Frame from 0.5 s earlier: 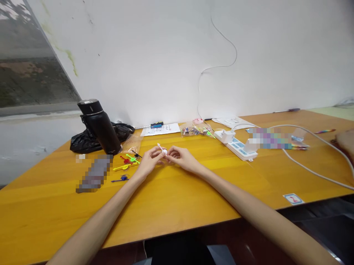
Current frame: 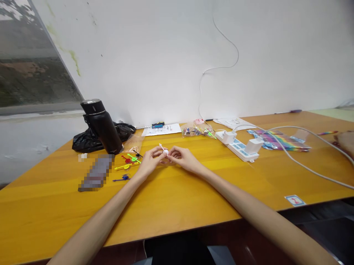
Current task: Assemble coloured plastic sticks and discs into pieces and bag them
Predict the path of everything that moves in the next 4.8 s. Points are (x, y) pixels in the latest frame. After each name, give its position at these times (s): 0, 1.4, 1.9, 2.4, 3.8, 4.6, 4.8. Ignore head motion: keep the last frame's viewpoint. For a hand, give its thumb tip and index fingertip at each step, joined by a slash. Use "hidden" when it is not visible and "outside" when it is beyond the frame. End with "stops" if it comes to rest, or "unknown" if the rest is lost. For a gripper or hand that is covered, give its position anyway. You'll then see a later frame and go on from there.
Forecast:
white stick-and-disc piece: (165, 152) (168, 134) (125, 169) (129, 168) stops
small clear plastic bag: (133, 144) (133, 144) (133, 144) (133, 144) (135, 144) (172, 148) (171, 150)
left hand: (168, 153)/(168, 151) (170, 160)/(173, 159) unknown
right hand: (167, 157)/(168, 157) (175, 145)/(175, 147) (140, 167)/(139, 167) (152, 157)/(150, 159) (184, 150)/(180, 151) (184, 141)/(183, 135) (181, 141)/(183, 137)

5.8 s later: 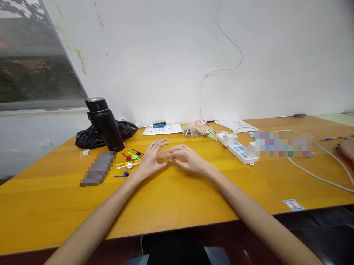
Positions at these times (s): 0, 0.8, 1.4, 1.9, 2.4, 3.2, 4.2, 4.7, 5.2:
black stick-and-disc piece: (139, 153) (139, 153) (139, 153) (139, 153) (147, 152) (164, 149) hidden hidden hidden
green stick-and-disc piece: (134, 157) (134, 157) (134, 157) (134, 157) (134, 157) (134, 157) (134, 157) (134, 157) (143, 138)
small clear plastic bag: (167, 155) (170, 161) (168, 152) (178, 155) (169, 150) (164, 149) stops
left hand: (169, 160)/(170, 144) (171, 173)/(177, 150) (165, 156)/(164, 140) (172, 158)/(174, 143) (167, 155)/(164, 139) (162, 154)/(161, 139) stops
right hand: (175, 159)/(167, 158) (173, 172)/(165, 177) (179, 148)/(174, 141) unknown

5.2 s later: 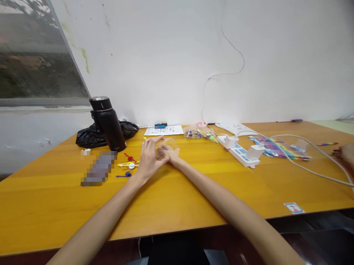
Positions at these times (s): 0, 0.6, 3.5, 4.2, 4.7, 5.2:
white stick-and-disc piece: (131, 166) (131, 166) hidden (174, 148) (164, 158) (164, 159)
green stick-and-disc piece: (145, 138) (183, 129) (154, 153) (165, 160) hidden hidden
small clear plastic bag: (170, 148) (166, 146) (159, 143) (168, 154) (168, 154) (176, 157)
left hand: (166, 153)/(165, 139) (166, 153)/(162, 139) (162, 146)/(155, 133) (174, 160)/(170, 144) (173, 160)/(169, 145) (171, 155)/(170, 145)
right hand: (161, 151)/(161, 152) (193, 136)/(192, 138) (159, 157)/(160, 158) (182, 144)/(180, 145) (178, 147)/(172, 147) (141, 157)/(141, 157)

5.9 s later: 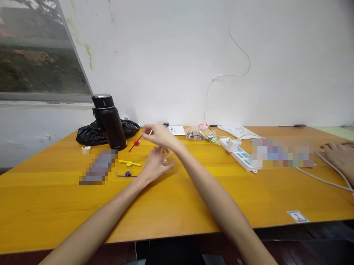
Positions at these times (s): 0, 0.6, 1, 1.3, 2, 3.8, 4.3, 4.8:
red stick-and-disc piece: (136, 144) (161, 150) (163, 158) (165, 163) (164, 162) hidden hidden (162, 157)
yellow stick-and-disc piece: (129, 163) (129, 163) (129, 163) (129, 163) (140, 134) hidden hidden (162, 156)
blue stick-and-disc piece: (128, 174) (128, 174) (128, 174) (128, 174) (128, 174) (128, 174) (128, 175) (146, 146)
small clear plastic bag: (166, 158) (158, 159) (166, 156) (172, 154) (166, 157) hidden hidden (161, 160)
left hand: (172, 161)/(170, 149) (168, 151)/(162, 141) unknown
right hand: (144, 134)/(144, 136) (165, 140)/(168, 143) (136, 149)/(134, 152) (141, 162)/(140, 157) (149, 127)/(147, 130) (145, 167)/(135, 161) (145, 168)/(132, 165) (143, 137)/(138, 139)

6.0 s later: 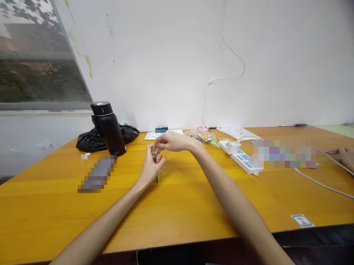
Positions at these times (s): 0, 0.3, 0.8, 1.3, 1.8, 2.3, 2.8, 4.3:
green stick-and-disc piece: (158, 177) (158, 174) (179, 170) (181, 170) (178, 184) (179, 181) (180, 180) hidden
red stick-and-disc piece: (159, 158) (159, 157) (177, 161) (179, 165) (175, 173) (175, 172) (176, 170) hidden
yellow stick-and-disc piece: hidden hidden (173, 164) (174, 171) (175, 178) (177, 176) (177, 176) hidden
blue stick-and-disc piece: (155, 158) (153, 157) (170, 158) (176, 167) (170, 173) (170, 172) (170, 171) (172, 152)
small clear plastic bag: (158, 165) (157, 162) (176, 162) (176, 166) (172, 172) (172, 169) (173, 171) (171, 150)
left hand: (164, 156)/(159, 146) (164, 154)/(157, 144) (165, 151)/(163, 144) (172, 158)/(172, 152) (171, 156)/(169, 155) (167, 152)/(164, 153) (167, 155)/(166, 152) (159, 147)/(156, 146)
right hand: (159, 146)/(155, 152) (159, 149)/(159, 149) (175, 142)/(174, 146) (186, 145)/(182, 148) (186, 143)/(183, 141) (180, 150)/(178, 150) (180, 152)/(179, 150) (174, 158)/(176, 148)

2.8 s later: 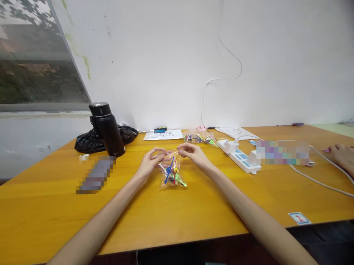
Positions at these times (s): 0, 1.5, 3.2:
blue stick-and-disc piece: (169, 171) (172, 152) (143, 142)
small clear plastic bag: (172, 171) (170, 150) (141, 140)
left hand: (167, 155)/(165, 152) (158, 148)/(155, 146) (146, 141)/(136, 140)
right hand: (179, 152)/(178, 151) (173, 158)/(175, 148) (177, 156)/(174, 154)

